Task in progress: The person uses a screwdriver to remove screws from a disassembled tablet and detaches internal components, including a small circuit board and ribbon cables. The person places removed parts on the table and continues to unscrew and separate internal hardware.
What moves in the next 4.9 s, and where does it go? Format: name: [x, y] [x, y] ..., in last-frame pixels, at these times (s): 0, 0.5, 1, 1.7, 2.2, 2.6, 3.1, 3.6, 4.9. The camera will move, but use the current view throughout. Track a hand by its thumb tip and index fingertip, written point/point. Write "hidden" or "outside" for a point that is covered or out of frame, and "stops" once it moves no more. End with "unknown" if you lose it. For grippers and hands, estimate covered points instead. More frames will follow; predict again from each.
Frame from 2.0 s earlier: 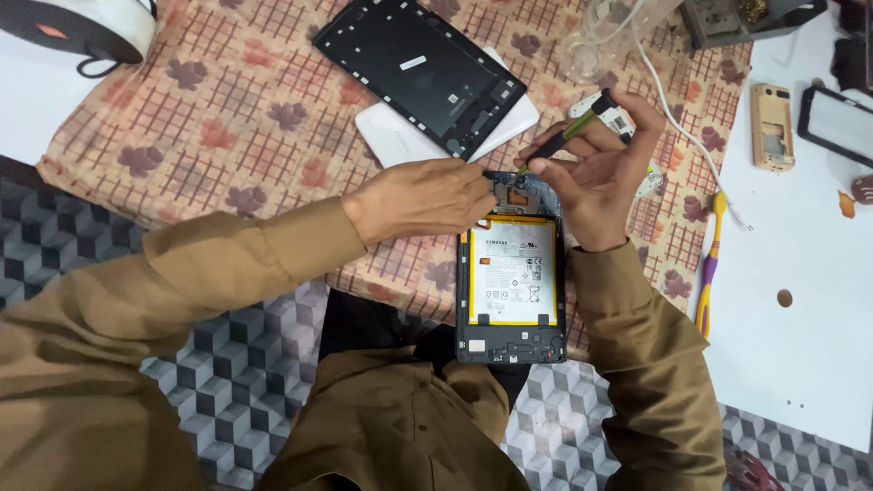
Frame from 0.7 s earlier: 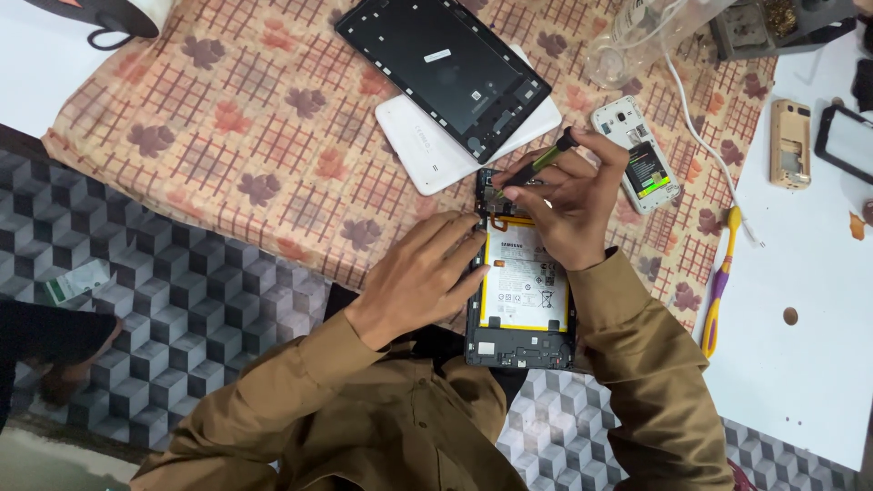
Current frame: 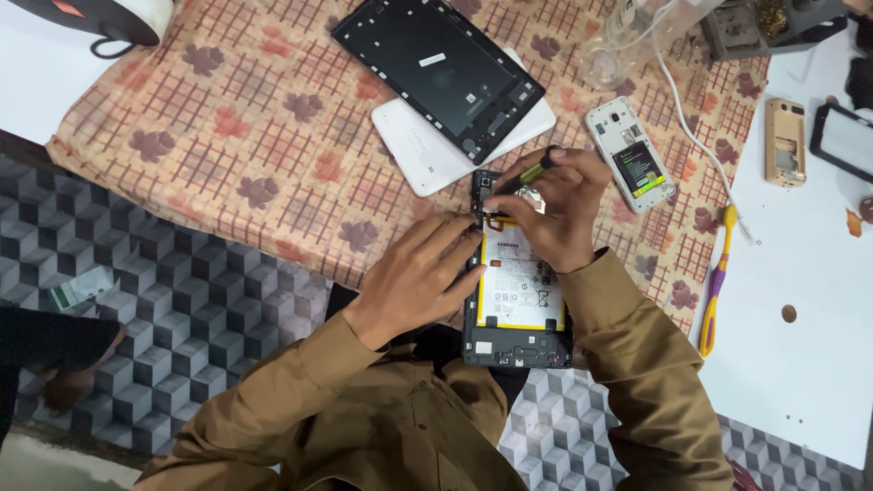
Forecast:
green and black precision screwdriver: [525, 176] [525, 170] [521, 165] [564, 153] [570, 147] [561, 148] [535, 149] [527, 149] [517, 158]
left hand: [476, 269]/[473, 235] [478, 269]/[473, 234] [476, 268]/[472, 235] [465, 212]/[475, 204] [461, 200]/[479, 184] [401, 153]/[402, 139] [368, 157]/[368, 149] [374, 154]/[370, 143] [346, 136]/[344, 137]
right hand: [492, 200]/[550, 153] [500, 190]/[550, 148] [493, 208]/[553, 149] [529, 177]/[603, 134] [537, 175]/[611, 121] [536, 175]/[602, 117] [513, 174]/[569, 122] [507, 171]/[558, 123] [496, 177]/[538, 136]

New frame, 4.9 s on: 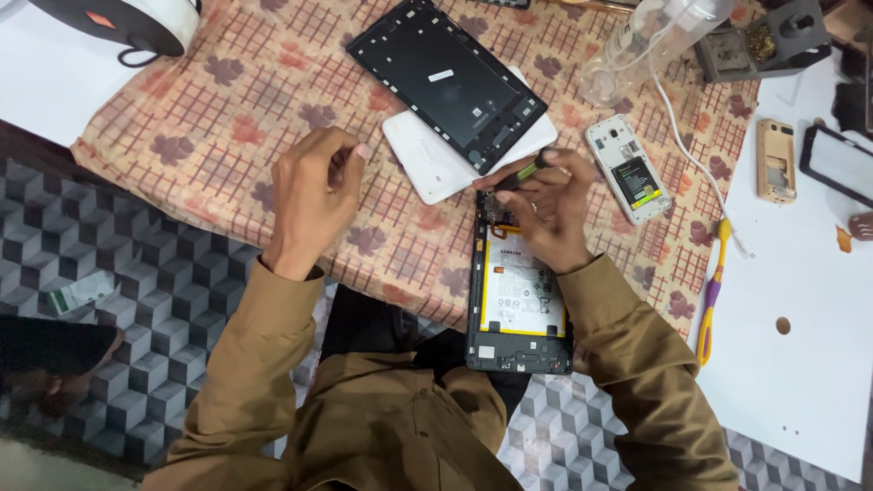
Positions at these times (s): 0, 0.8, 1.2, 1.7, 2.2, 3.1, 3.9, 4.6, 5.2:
green and black precision screwdriver: [521, 175] [503, 173] [510, 170] [517, 167] [521, 162] stops
left hand: [359, 151]/[357, 153] [494, 299]/[493, 262] [490, 299]/[490, 262] [490, 297]/[488, 262] [491, 298]/[488, 263] [409, 212]/[394, 162] [397, 211]/[383, 166] [390, 208]/[375, 170] [391, 207]/[382, 172]
right hand: [500, 193]/[542, 154] [487, 198]/[517, 150] [487, 190]/[528, 144] [497, 188]/[537, 142] [491, 200]/[545, 141] [503, 189]/[547, 135] [502, 181]/[552, 134] [499, 184]/[552, 128] [502, 185]/[547, 135]

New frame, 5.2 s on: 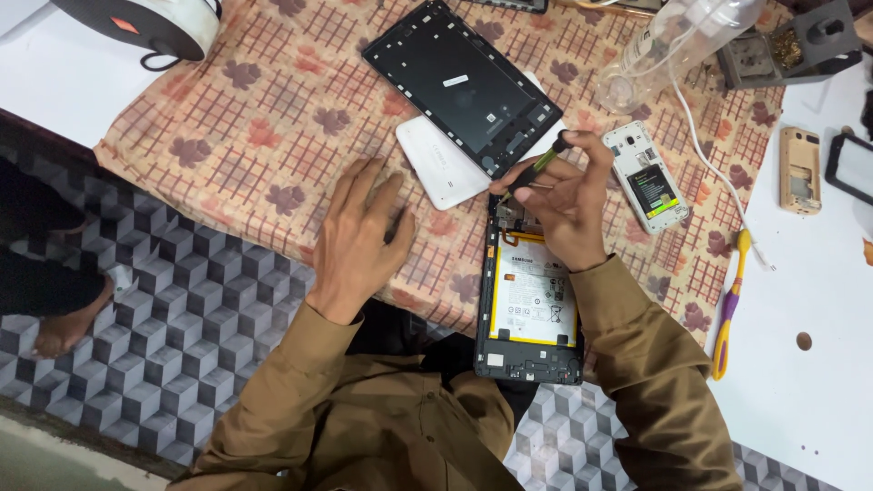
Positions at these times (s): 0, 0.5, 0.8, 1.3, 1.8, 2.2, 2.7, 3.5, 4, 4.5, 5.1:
green and black precision screwdriver: [537, 165] [538, 169] [539, 166] [540, 170] [535, 171] [533, 170] [533, 169] [535, 171] [533, 172] [531, 169] [560, 162]
left hand: [404, 211]/[396, 177] [404, 214]/[398, 180] [474, 277]/[466, 269] [499, 300]/[501, 273] [498, 299]/[500, 272] [499, 299]/[499, 272] [497, 299]/[496, 272] [497, 299]/[496, 272] [496, 300]/[495, 273] [497, 298]/[497, 269] [489, 220]/[492, 203]
right hand: [515, 192]/[562, 143] [508, 200]/[568, 149] [515, 193]/[564, 144] [511, 194]/[571, 141] [515, 197]/[561, 149] [507, 207]/[561, 152] [515, 190]/[563, 143] [509, 201]/[562, 146] [504, 192]/[562, 144] [513, 194]/[556, 144] [534, 184]/[599, 142]

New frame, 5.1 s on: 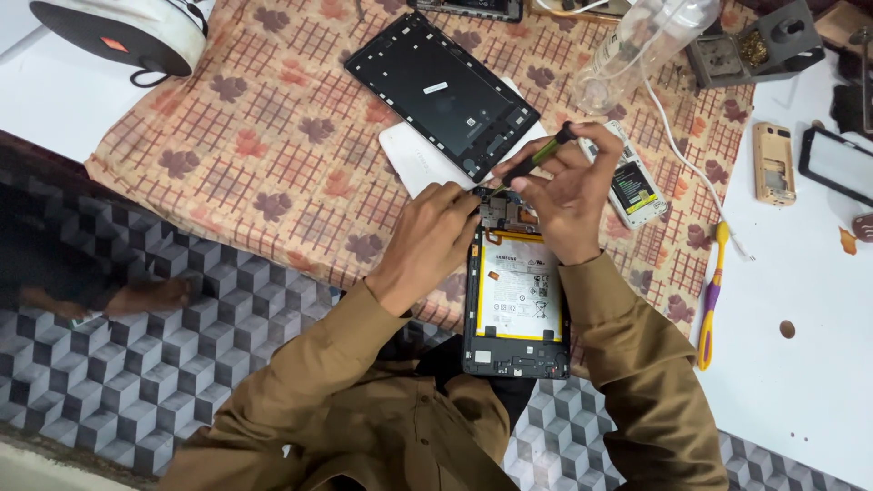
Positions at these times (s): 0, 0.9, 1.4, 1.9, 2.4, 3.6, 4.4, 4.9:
green and black precision screwdriver: [536, 157] [569, 147] [557, 148] [542, 151] [552, 148] [559, 159] [558, 160] [551, 164]
left hand: [472, 217]/[474, 200] [390, 185]/[404, 174] [368, 176]/[370, 170] [376, 177]/[375, 168] [376, 176]/[366, 177] [374, 176]/[366, 178] [373, 177]/[365, 179] [420, 209]/[414, 206]
right hand: [513, 180]/[572, 136] [544, 171]/[611, 126] [533, 172]/[598, 126] [522, 174]/[577, 125] [529, 167]/[588, 128] [542, 176]/[593, 136] [540, 177]/[591, 137] [539, 182]/[577, 146]

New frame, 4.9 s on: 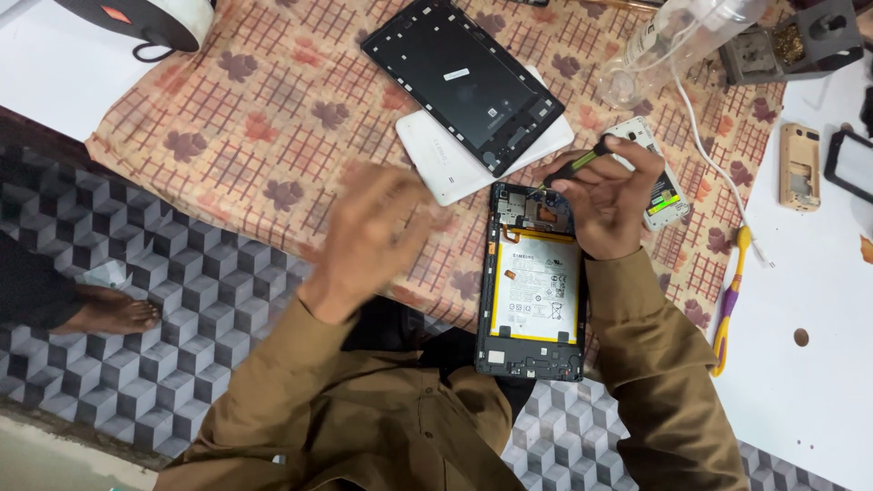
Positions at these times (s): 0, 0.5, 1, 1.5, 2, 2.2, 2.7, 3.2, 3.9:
left hand: [435, 206]/[429, 202] [504, 302]/[510, 271] stops
right hand: [560, 181]/[607, 146] [553, 179]/[613, 138] [544, 190]/[599, 146] [543, 190]/[608, 141] [552, 175]/[612, 138] [547, 177]/[614, 132] [549, 177]/[601, 135] [542, 186]/[613, 137] [550, 172]/[619, 127]

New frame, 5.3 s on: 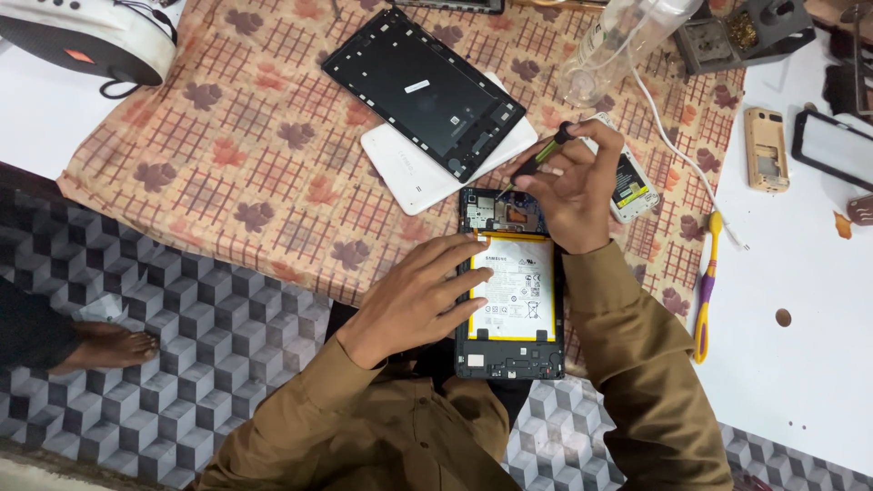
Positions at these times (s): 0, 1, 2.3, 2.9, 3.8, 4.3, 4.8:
green and black precision screwdriver: [540, 155] [549, 153] [595, 130] [595, 130] [597, 130] [603, 127] [597, 136]
left hand: [481, 304]/[484, 273] [488, 225]/[488, 213] [487, 188]/[494, 177] [509, 194]/[502, 181] [493, 192]/[494, 176] [476, 180]/[476, 179] [363, 193]/[355, 173]
right hand: [516, 178]/[568, 130] [527, 174]/[585, 128] [567, 154]/[647, 111] [564, 152]/[646, 110] [566, 153]/[648, 110] [572, 150]/[659, 109] [571, 159]/[653, 117]

